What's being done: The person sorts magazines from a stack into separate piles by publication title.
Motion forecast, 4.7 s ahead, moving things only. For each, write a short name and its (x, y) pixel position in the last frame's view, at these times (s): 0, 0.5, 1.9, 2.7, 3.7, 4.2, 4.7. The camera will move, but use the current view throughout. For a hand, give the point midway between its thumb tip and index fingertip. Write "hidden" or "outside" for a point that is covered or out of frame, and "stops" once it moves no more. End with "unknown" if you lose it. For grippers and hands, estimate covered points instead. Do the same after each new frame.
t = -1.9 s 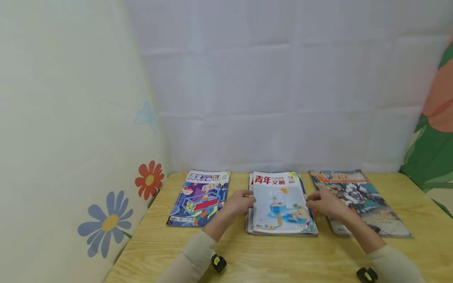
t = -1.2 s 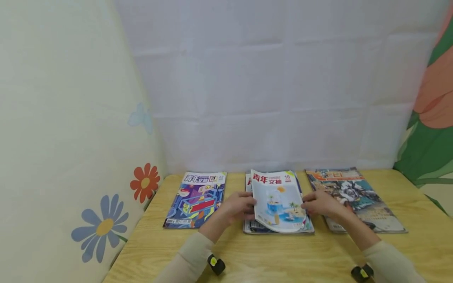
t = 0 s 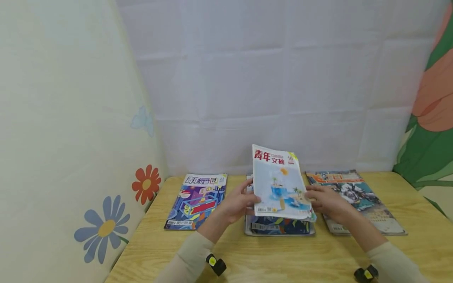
white magazine with red title and beach cover: (279, 182) (278, 174) (329, 188) (347, 191) (294, 178) (261, 182) (234, 181)
left hand: (244, 186) (241, 183) (290, 197) (307, 198) (255, 187) (223, 191) (198, 188)
right hand: (289, 188) (290, 186) (344, 202) (357, 204) (307, 193) (274, 197) (243, 196)

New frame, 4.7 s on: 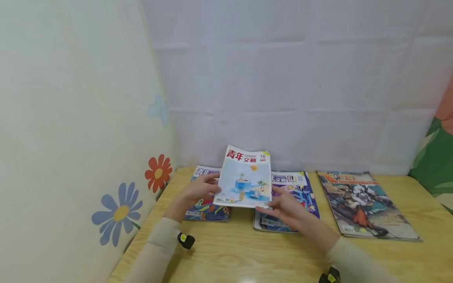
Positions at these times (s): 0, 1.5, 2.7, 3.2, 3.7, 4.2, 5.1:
white magazine with red title and beach cover: (245, 177) (207, 191) stops
purple illustrated magazine: (287, 199) (287, 199) (287, 199) (287, 199) (301, 204) (302, 201) (312, 201)
left hand: (208, 181) (173, 193) (210, 183) (242, 190) (248, 196) (250, 193) (251, 192)
right hand: (253, 192) (215, 204) (272, 196) (294, 197) (297, 203) (296, 195) (297, 200)

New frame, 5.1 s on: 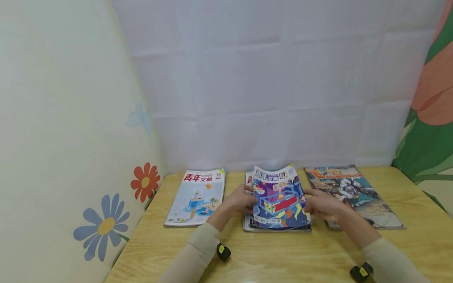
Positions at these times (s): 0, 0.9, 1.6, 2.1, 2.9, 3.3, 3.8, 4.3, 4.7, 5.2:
purple illustrated magazine: (278, 197) (264, 190) (235, 191) (215, 190) (196, 193) (196, 197) stops
left hand: (240, 194) (225, 189) (197, 190) (177, 186) (159, 190) (160, 194) (161, 196) (166, 189) (188, 188) (208, 195)
right hand: (286, 198) (272, 192) (246, 193) (226, 194) (204, 198) (201, 200) (204, 204) (215, 200) (234, 195) (262, 194)

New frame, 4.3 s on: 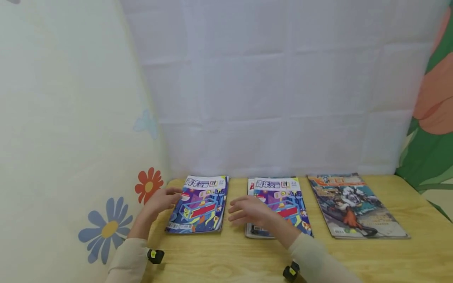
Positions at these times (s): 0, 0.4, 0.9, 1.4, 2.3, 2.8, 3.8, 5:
purple illustrated magazine: (280, 207) (280, 207) (280, 207) (280, 207) (280, 206) (282, 206) (281, 204) (278, 193)
left hand: (169, 193) (191, 193) (211, 200) (230, 200) (241, 198) (242, 194) (241, 198) (237, 194)
right hand: (217, 205) (236, 200) (264, 199) (283, 195) (289, 200) (288, 201) (286, 201) (286, 194)

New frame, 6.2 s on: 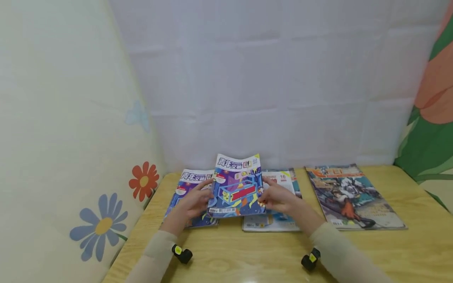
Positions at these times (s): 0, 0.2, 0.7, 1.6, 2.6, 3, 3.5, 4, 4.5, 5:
purple illustrated magazine: (237, 186) (228, 187) (205, 190) (195, 196) stops
left hand: (199, 186) (190, 186) (170, 185) (160, 192) (186, 186) (204, 193) (219, 199) (227, 204) stops
right hand: (246, 187) (237, 189) (214, 193) (208, 195) (229, 197) (242, 196) (265, 194) (278, 203) stops

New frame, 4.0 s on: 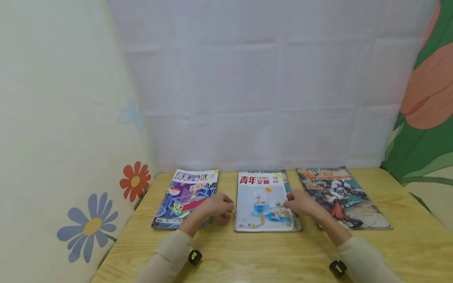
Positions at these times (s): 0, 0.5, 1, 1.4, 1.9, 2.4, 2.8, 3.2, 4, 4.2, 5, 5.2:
white magazine with red title and beach cover: (263, 200) (263, 201) (260, 201) (260, 200) (262, 192) (260, 180) (244, 173) (227, 181) (191, 189) (188, 191) (188, 197) (188, 197)
left hand: (219, 204) (222, 205) (221, 204) (222, 200) (223, 191) (217, 183) (202, 183) (186, 190) (152, 193) (149, 195) (149, 201) (149, 201)
right hand: (270, 203) (271, 201) (269, 202) (268, 202) (268, 195) (266, 177) (256, 178) (238, 183) (202, 192) (199, 195) (198, 198) (205, 197)

